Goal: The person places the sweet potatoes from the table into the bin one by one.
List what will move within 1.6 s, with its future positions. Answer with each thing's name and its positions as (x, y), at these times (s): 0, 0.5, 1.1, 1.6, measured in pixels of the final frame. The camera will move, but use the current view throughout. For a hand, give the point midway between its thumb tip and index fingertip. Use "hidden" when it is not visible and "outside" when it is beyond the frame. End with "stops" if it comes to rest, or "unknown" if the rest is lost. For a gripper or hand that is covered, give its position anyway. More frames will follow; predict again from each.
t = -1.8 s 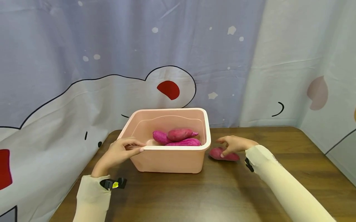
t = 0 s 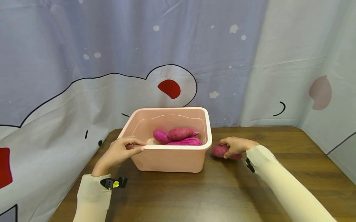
purple sweet potato: (226, 152) (228, 148) (230, 142) (230, 136)
right hand: (220, 151) (221, 147) (222, 142) (223, 136)

